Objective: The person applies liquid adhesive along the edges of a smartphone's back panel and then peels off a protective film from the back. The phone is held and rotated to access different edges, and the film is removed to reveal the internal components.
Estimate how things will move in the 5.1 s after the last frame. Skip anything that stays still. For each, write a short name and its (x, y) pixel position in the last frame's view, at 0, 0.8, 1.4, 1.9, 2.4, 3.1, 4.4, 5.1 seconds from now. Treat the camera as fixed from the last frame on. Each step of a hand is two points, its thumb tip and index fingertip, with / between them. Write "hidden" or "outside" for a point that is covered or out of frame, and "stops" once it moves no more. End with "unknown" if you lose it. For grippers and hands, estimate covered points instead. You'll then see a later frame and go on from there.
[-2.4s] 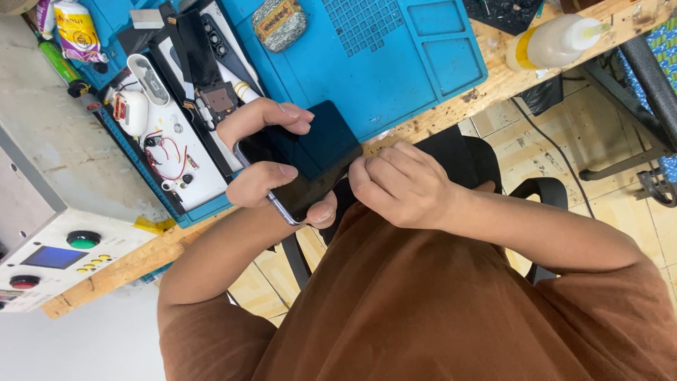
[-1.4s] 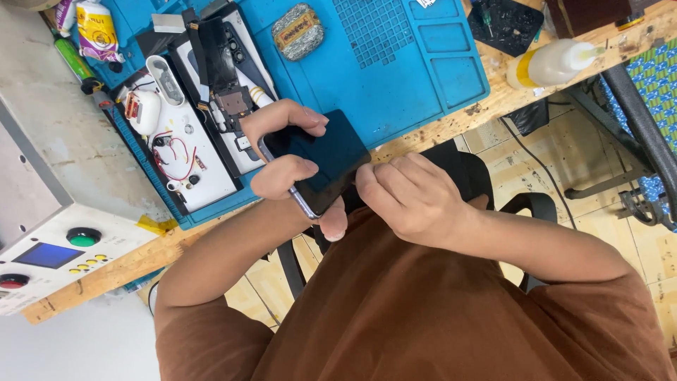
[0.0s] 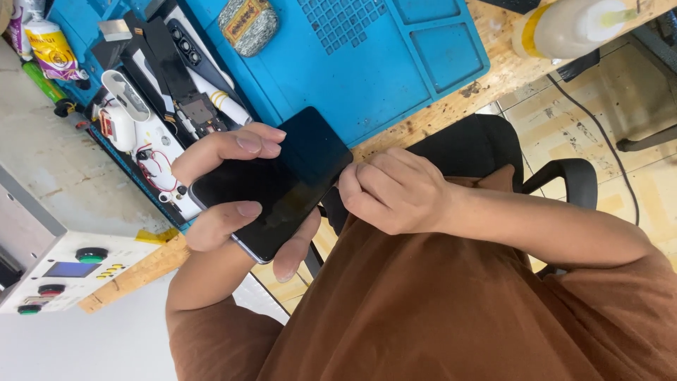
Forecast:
black smartphone: (272, 184) (268, 187) (266, 188) (268, 192) (251, 188) (237, 178) (183, 171) (183, 169)
squeeze bottle with yellow band: (569, 28) (569, 28) (569, 28) (569, 28) (569, 28) (569, 28) (369, 211) (368, 212)
small purple plastic pick: hidden (340, 181) (339, 181) (341, 181) (335, 193) (312, 186) (244, 199) (249, 199)
left hand: (280, 278)/(247, 207) (285, 245)/(248, 200) (288, 272)/(247, 204) (291, 269)/(254, 206) (232, 266)/(215, 198) (210, 257)/(201, 193) (146, 209)/(149, 149) (149, 208)/(146, 149)
right hand: (356, 161)/(349, 173) (346, 167)/(348, 172) (349, 165)/(350, 174) (350, 165)/(352, 173) (349, 203)/(362, 160) (526, 51)/(590, 41) (349, 218)/(341, 177) (354, 221)/(353, 166)

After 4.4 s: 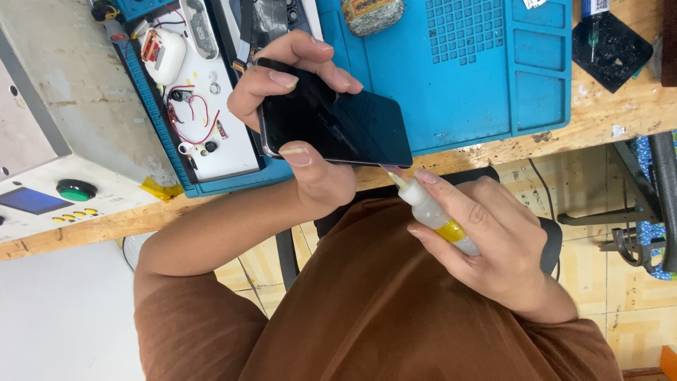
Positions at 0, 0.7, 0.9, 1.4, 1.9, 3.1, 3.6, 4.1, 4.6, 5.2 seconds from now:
black smartphone: (332, 122) (338, 119) (350, 127) (370, 157) (365, 162) (356, 166) (372, 161) (376, 160) (380, 157) (382, 163)
squeeze bottle with yellow band: (440, 217) (447, 217) (590, 165) (654, 115) stops
small purple plastic pick: (392, 170) (402, 172) (429, 182) (441, 181) hidden hidden (404, 181) hidden hidden hidden
left hand: (288, 150)/(292, 87) (293, 149)/(295, 86) (310, 166)/(303, 96) (370, 220)/(351, 159) (389, 201)/(351, 176) (340, 188)/(355, 134) (406, 211)/(357, 183) (408, 212)/(361, 187) (407, 215)/(365, 188) (402, 219)/(359, 183)
right hand: (409, 220)/(430, 177) (423, 224)/(448, 170) (556, 161)/(620, 140) (486, 218)/(529, 192) (417, 175)/(410, 167) (418, 176)/(407, 170) (409, 173)/(412, 166) (432, 159)/(417, 171) stops

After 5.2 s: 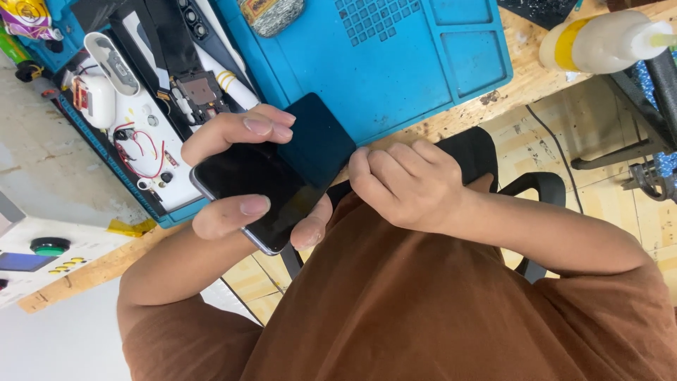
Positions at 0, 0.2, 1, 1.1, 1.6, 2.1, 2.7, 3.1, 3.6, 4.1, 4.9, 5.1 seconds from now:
black smartphone: (275, 174) (255, 170) (263, 156) (262, 154) (256, 169) (259, 161) (266, 166) (262, 170) (260, 169) (262, 167) (259, 172) (264, 192)
squeeze bottle with yellow band: (602, 43) (602, 43) (602, 43) (602, 43) (602, 43) (602, 43) (473, 204) (413, 220) (411, 217) (413, 216) (498, 159) (565, 78)
small purple plastic pick: hidden hidden hidden hidden (344, 174) (352, 206) (364, 203) (344, 199) (343, 204) (343, 202) (353, 204) (359, 193)
left hand: (312, 226)/(252, 200) (261, 203)/(227, 172) (255, 252)/(248, 160) (251, 250)/(244, 160) (206, 260)/(207, 172) (176, 227)/(174, 143) (186, 230)/(192, 161) (187, 231)/(195, 165) (187, 230)/(194, 164) (187, 228)/(195, 163) (190, 241)/(190, 170) (227, 280)/(208, 206)
right hand: (367, 151)/(359, 157) (364, 152)/(353, 160) (347, 166)/(351, 155) (346, 166)/(351, 155) (349, 174)/(357, 157) (573, 106)/(636, 106) (449, 213)/(478, 165) (398, 224)/(390, 181) (396, 220)/(387, 179) (397, 221)/(389, 178) (479, 177)/(498, 131) (543, 82)/(613, 69)

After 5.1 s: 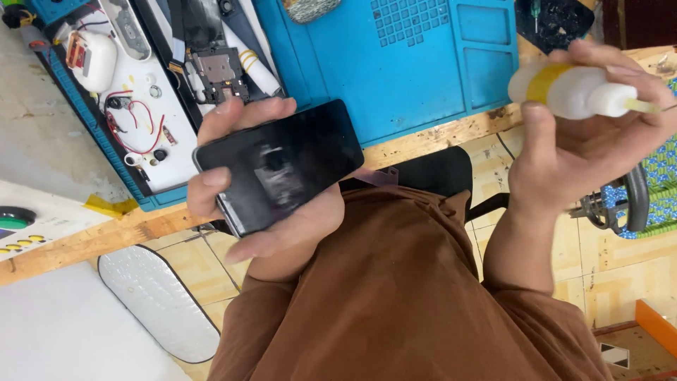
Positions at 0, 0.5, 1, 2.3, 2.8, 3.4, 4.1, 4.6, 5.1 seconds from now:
black smartphone: (279, 165) (307, 167) (316, 151) (285, 135) (278, 152) (295, 151) (313, 159) (286, 172) (304, 106)
squeeze bottle with yellow band: (571, 91) (579, 73) stops
small purple plastic pick: (378, 176) (386, 175) (356, 175) (354, 180) hidden hidden hidden (386, 75) (386, 75)
razor blade: hidden hidden hidden hidden outside outside outside outside (392, 22)
left hand: (226, 256)/(221, 170) (289, 244)/(263, 170) (290, 228)/(259, 152) (243, 226)/(231, 128) (262, 202)/(232, 124) (296, 151)/(226, 110) (331, 165)/(297, 125) (294, 142)/(252, 85) (370, 124)/(281, 42)
right hand: (548, 94)/(619, 83) (476, 192)/(527, 176) (364, 172)/(364, 164) (364, 161)/(364, 163) (389, 160)/(385, 159) (369, 167)/(374, 167) (432, 170)/(434, 169) outside outside

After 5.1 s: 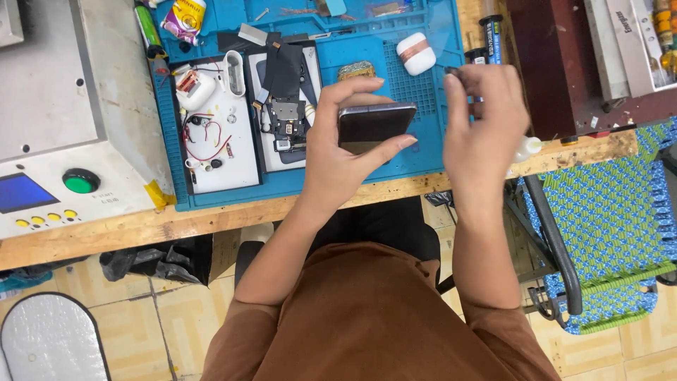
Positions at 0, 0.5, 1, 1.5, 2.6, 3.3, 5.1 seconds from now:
black smartphone: (376, 123) (367, 126) (366, 124) (367, 136) (373, 149) (384, 145) (380, 149)
razor blade: (420, 98) (378, 123) (378, 119) (378, 128) (393, 139) (394, 134) hidden
left hand: (410, 140)/(376, 87) (401, 131)/(368, 79) (401, 127)/(374, 86) (408, 144)/(367, 96) (399, 161)/(362, 161) (411, 149)/(364, 160) (412, 148)/(368, 171)
right hand: (452, 79)/(452, 83) (392, 112)/(380, 111) (393, 107)/(380, 109) (382, 115)/(380, 111) (374, 145)/(385, 126) (375, 137)/(383, 128) (399, 14)/(411, 12)

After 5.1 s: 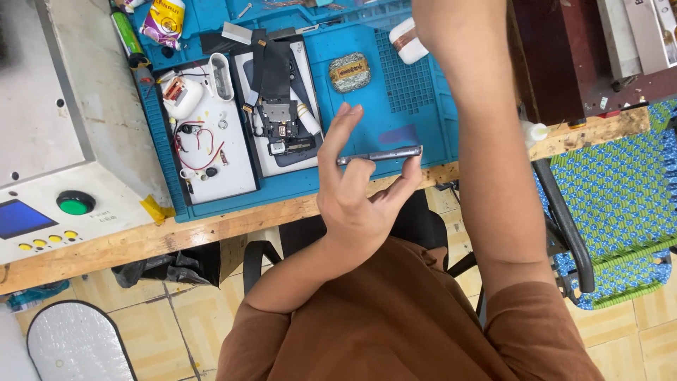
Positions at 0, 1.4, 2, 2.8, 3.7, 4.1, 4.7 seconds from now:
clear plastic sheet: hidden (601, 183) (505, 251) (492, 244) (506, 194) (512, 194) (527, 189)
left hand: (413, 152)/(369, 180) (415, 156)/(377, 178) (424, 172)/(395, 185) (428, 172)/(395, 190) (419, 157)/(382, 165) (409, 149)/(380, 170) (414, 140)/(386, 168)
right hand: (391, 5)/(404, 1) (468, 159)/(497, 160) (501, 215)/(510, 205) (446, 215)/(476, 197) (410, 170)/(432, 159) (415, 151)/(428, 149) (408, 155)/(425, 151)

